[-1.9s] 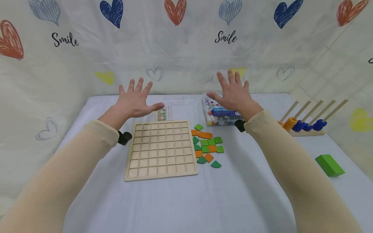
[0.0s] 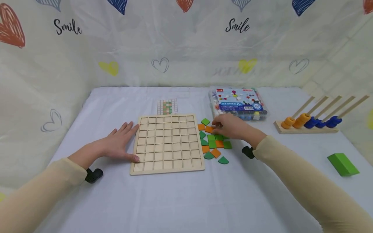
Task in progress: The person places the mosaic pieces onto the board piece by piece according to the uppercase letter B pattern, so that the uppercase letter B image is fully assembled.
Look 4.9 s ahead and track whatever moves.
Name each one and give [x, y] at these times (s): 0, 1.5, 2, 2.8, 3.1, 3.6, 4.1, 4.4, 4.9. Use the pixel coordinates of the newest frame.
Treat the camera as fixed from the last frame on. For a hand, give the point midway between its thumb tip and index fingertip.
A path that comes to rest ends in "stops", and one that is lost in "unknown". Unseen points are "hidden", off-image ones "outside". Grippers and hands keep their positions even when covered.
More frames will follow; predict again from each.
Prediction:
orange square tile: [215, 130] [188, 124] [167, 123] [159, 126] stops
right hand: [217, 130] [195, 126] [174, 125] [164, 128] [164, 129] [168, 122] [194, 117] [210, 119] [215, 125]

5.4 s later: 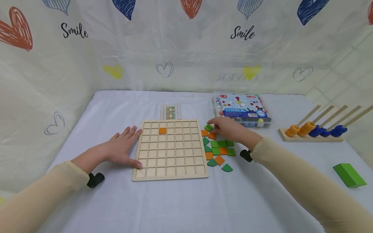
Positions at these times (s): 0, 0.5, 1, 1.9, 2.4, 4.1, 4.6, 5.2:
light green square tile: [209, 128] [211, 130] [197, 122] [169, 130] stops
dark green quarter-circle tile: [206, 141] [206, 141] [206, 141] hidden hidden [206, 141] [206, 139] [184, 126]
right hand: [215, 129] [217, 130] [203, 125] [176, 132] [177, 130] [210, 143] [210, 143] [188, 127]

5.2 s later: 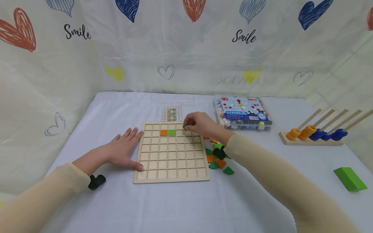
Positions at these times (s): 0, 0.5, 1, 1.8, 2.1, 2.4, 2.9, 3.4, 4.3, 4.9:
dark green quarter-circle tile: [185, 127] [179, 132] stops
light green square tile: hidden hidden hidden hidden hidden [231, 145] [230, 145] [232, 143] [207, 135] [175, 135]
right hand: [190, 129] [184, 131] [183, 132] [188, 131] [195, 125] [210, 131] [233, 144] [237, 145] [213, 137] [180, 136]

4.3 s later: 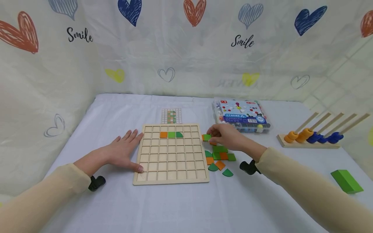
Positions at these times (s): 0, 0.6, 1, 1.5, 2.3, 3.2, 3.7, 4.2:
light green square tile: [207, 137] [174, 137] [165, 140] stops
right hand: [213, 139] [180, 138] [171, 141] [168, 144] [168, 144] [176, 138] [196, 132] [170, 143]

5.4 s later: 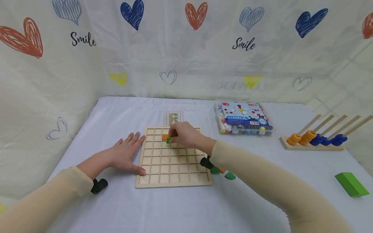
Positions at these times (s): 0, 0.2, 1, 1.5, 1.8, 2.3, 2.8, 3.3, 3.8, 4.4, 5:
light green square tile: [168, 140] [181, 135] [224, 142] hidden hidden hidden hidden [223, 143] stops
orange square tile: [216, 143] [216, 143] [216, 143] [215, 144] [215, 143] [203, 137] [182, 142] stops
right hand: [175, 141] [187, 135] [228, 141] [219, 146] [220, 145] [208, 141] [187, 145] [186, 146] [186, 147] [193, 143] [221, 145]

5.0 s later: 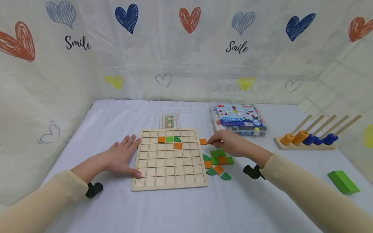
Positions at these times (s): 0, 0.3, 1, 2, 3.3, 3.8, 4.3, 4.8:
dark green quarter-circle tile: [206, 158] [206, 158] [206, 158] [205, 157] [187, 151] [178, 153] stops
right hand: [216, 146] [223, 150] [226, 147] [208, 159] [191, 149] [185, 152] stops

